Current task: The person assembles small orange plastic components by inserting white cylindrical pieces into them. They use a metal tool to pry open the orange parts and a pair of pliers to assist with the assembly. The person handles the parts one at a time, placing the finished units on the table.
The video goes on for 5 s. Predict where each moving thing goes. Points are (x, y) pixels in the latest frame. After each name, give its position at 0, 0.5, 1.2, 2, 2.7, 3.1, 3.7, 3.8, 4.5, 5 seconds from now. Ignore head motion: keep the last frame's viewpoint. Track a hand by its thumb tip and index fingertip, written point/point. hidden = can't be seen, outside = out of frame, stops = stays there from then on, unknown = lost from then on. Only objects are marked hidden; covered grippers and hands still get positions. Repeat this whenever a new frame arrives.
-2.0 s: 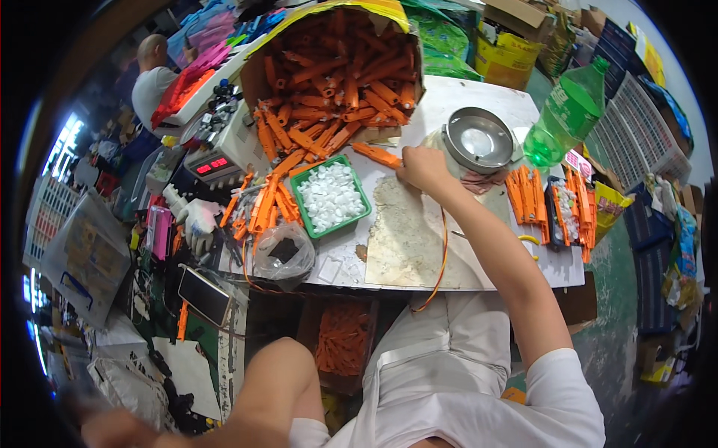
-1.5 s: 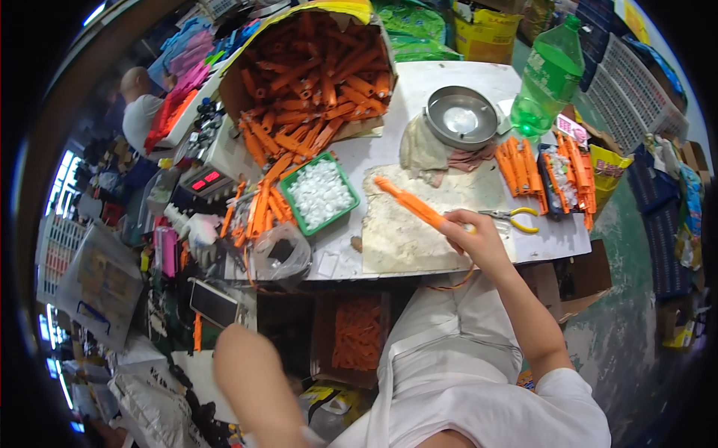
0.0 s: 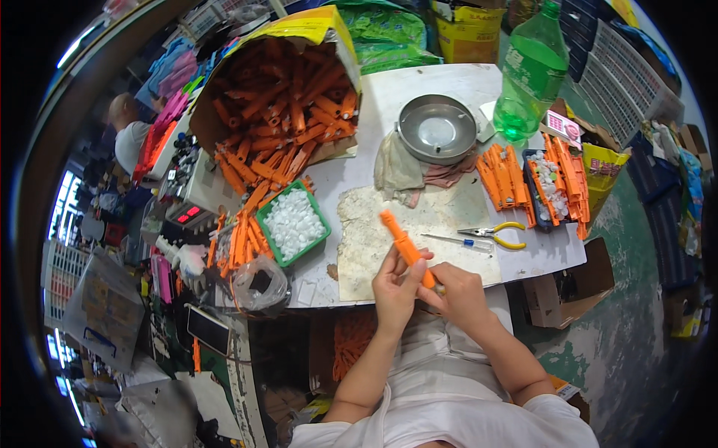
orange plastic housing with inner mechanism: (407, 249) (407, 278) (411, 305) (407, 307) (413, 310) (402, 298) (414, 306) (410, 305) (411, 308) (385, 291)
small screwdriver with clear and blue handle: (460, 241) (460, 241) (448, 287) (451, 298) (453, 318) (448, 329) (447, 333) (446, 334) (449, 269) (429, 296)
left hand: (421, 260)/(404, 236) (410, 288)/(410, 264) (419, 318)/(418, 291) (412, 321)/(415, 294) (419, 328)/(423, 303) (408, 312)/(410, 284) (421, 319)/(422, 296) (415, 315)/(420, 294) (418, 325)/(405, 286) (390, 303)/(385, 275)
right hand: (416, 289)/(431, 278) (490, 267)/(499, 258) (461, 294)/(459, 285) (467, 308)/(461, 302) (463, 322)/(458, 319) (459, 335)/(454, 328) (459, 339)/(452, 330) (465, 344)/(458, 334) (451, 276)/(443, 277) (447, 306)/(438, 290)

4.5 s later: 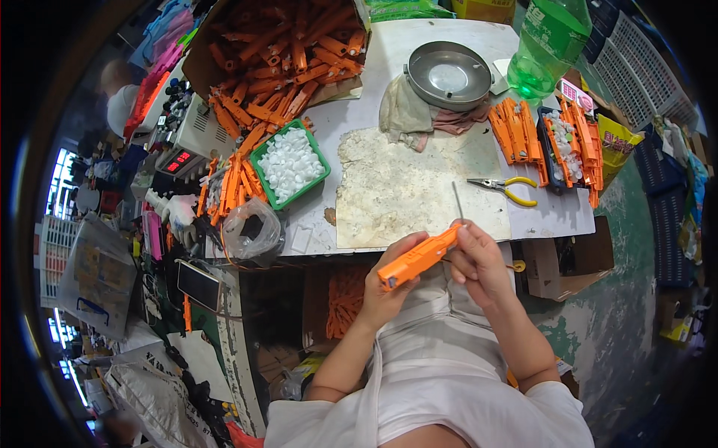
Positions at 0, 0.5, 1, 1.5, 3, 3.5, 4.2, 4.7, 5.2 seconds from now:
orange plastic housing with inner mechanism: (420, 256) (393, 235) (396, 238) (404, 247) (393, 245) (396, 251) (403, 260) (396, 240) (398, 237)
small screwdriver with clear and blue handle: (462, 217) (443, 241) (449, 242) (456, 253) (440, 258) (436, 265) (446, 265) (443, 259) (443, 265)
left hand: (424, 277)/(411, 233) (396, 250)/(391, 220) (392, 250)/(392, 224) (392, 256)/(401, 232) (384, 257)/(386, 234) (402, 262)/(393, 226) (410, 271)/(407, 238) (404, 245)/(400, 219) (404, 241)/(400, 218)
right hand: (462, 226)/(453, 227) (458, 257)/(451, 238) (471, 261)/(458, 239) (472, 263)/(461, 249) (451, 274)/(443, 254) (448, 276)/(439, 261) (457, 273)/(446, 264) (459, 275)/(448, 255) (459, 279)/(450, 265)

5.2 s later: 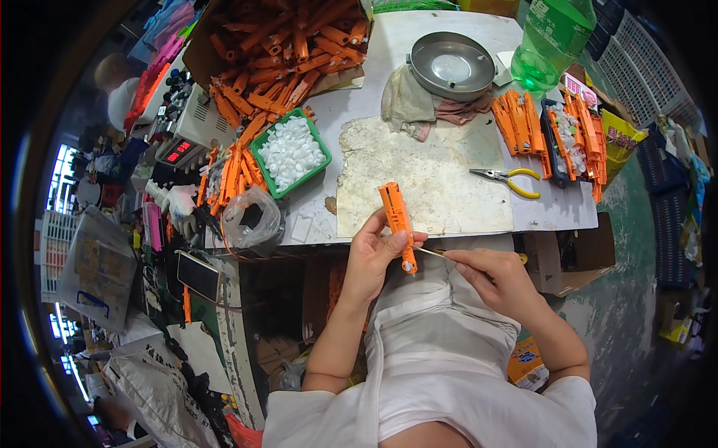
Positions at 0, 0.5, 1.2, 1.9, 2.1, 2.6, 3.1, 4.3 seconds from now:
orange plastic housing with inner mechanism: (398, 226) (410, 230) (388, 201) (388, 198) (390, 198) (394, 193) (397, 194) (411, 211)
small screwdriver with clear and blue handle: (444, 255) (452, 252) (445, 235) (447, 230) (446, 225) (448, 219) (450, 219) hidden
left hand: (405, 231)/(401, 207) (418, 234)/(409, 209) (399, 209)/(392, 181) (395, 199)/(388, 178) (398, 200)/(389, 177) (404, 198)/(392, 173) (406, 199)/(395, 176) (361, 212)/(333, 184)
right hand: (460, 270)/(451, 255) (471, 263)/(455, 248) (461, 245)/(447, 236) (469, 246)/(452, 230) (464, 238)/(451, 225) (467, 230)/(455, 219) (469, 231)/(458, 221) (428, 220)/(422, 197)

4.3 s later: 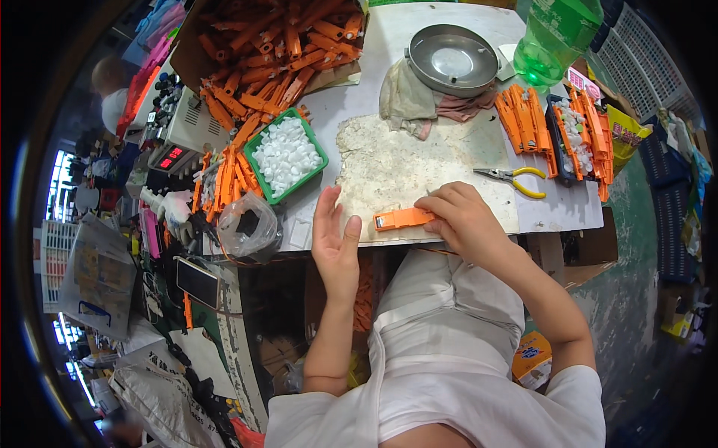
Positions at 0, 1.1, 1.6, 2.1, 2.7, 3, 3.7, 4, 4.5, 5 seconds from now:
orange plastic housing with inner mechanism: (413, 217) (417, 211) (442, 222) (444, 227) (457, 210) stops
small white cylindrical piece: hidden hidden hidden hidden (368, 220) (375, 229) (406, 244) (556, 169) hidden hidden
left hand: (360, 217)/(329, 188) (387, 226)/(380, 208) (430, 223)/(429, 211) (432, 218)/(431, 210) (360, 221)/(356, 219) (368, 230)/(363, 229) (400, 240)/(394, 237) (544, 162)/(541, 151) (560, 100)/(559, 94) (287, 130)/(281, 122)
right hand: (430, 222)/(423, 199) (491, 197)/(491, 172) (446, 231)/(446, 204) (446, 232)/(446, 207) (405, 212)/(409, 198) (406, 213)/(402, 200) (450, 268)/(441, 265) (505, 285)/(498, 282) (532, 280)/(530, 274) (530, 261)/(531, 260)

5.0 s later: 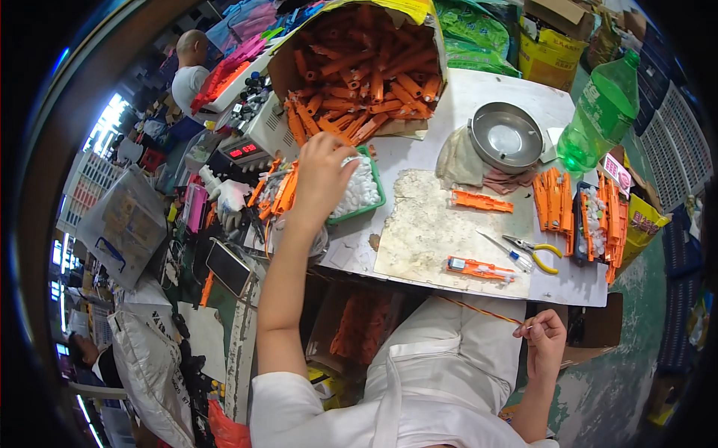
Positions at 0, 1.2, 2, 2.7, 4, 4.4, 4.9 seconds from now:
small white cylindrical piece: hidden (412, 200) (487, 284) (467, 288) (465, 286) (467, 296) (467, 282)
left hand: (362, 163)/(359, 154) (404, 206)/(403, 202) (473, 279)/(493, 274) (460, 290)/(476, 286) (464, 298)/(469, 295) (466, 305)/(471, 295) (468, 294)/(474, 285)
right hand: (534, 323)/(535, 324) (496, 307)/(502, 304) (488, 288)/(495, 282) (472, 287)/(468, 280) (473, 300)/(482, 290) (470, 305)/(464, 299) (482, 304)/(472, 297)

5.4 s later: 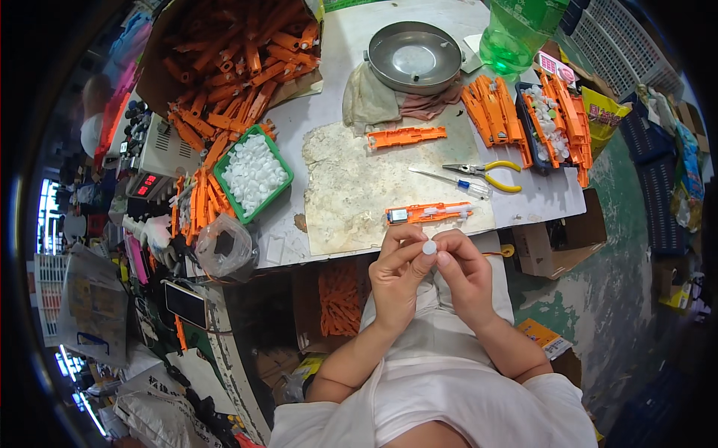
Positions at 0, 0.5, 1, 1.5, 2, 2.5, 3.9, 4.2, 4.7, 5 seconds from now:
small white cylindrical piece: (430, 248) (409, 242) (406, 254) (409, 255) (411, 269) (397, 266) (347, 252) (383, 254) (410, 259) (411, 259)
left hand: (430, 259)/(431, 245) (415, 252)/(403, 240) (405, 259)/(396, 250) (406, 260)/(398, 252) (409, 273)/(408, 264) (397, 271)/(395, 262) (345, 260)/(342, 251) (379, 261)/(377, 253) (404, 268)/(412, 263) (406, 267)/(414, 265)
right hand: (437, 257)/(431, 252) (444, 260)/(439, 264) (444, 268)/(449, 261) (442, 268)/(446, 263) (427, 271)/(432, 262) (450, 204)/(457, 199) (287, 195)/(291, 189) (380, 247)/(381, 237) (413, 249)/(416, 240) (419, 249)/(423, 239)

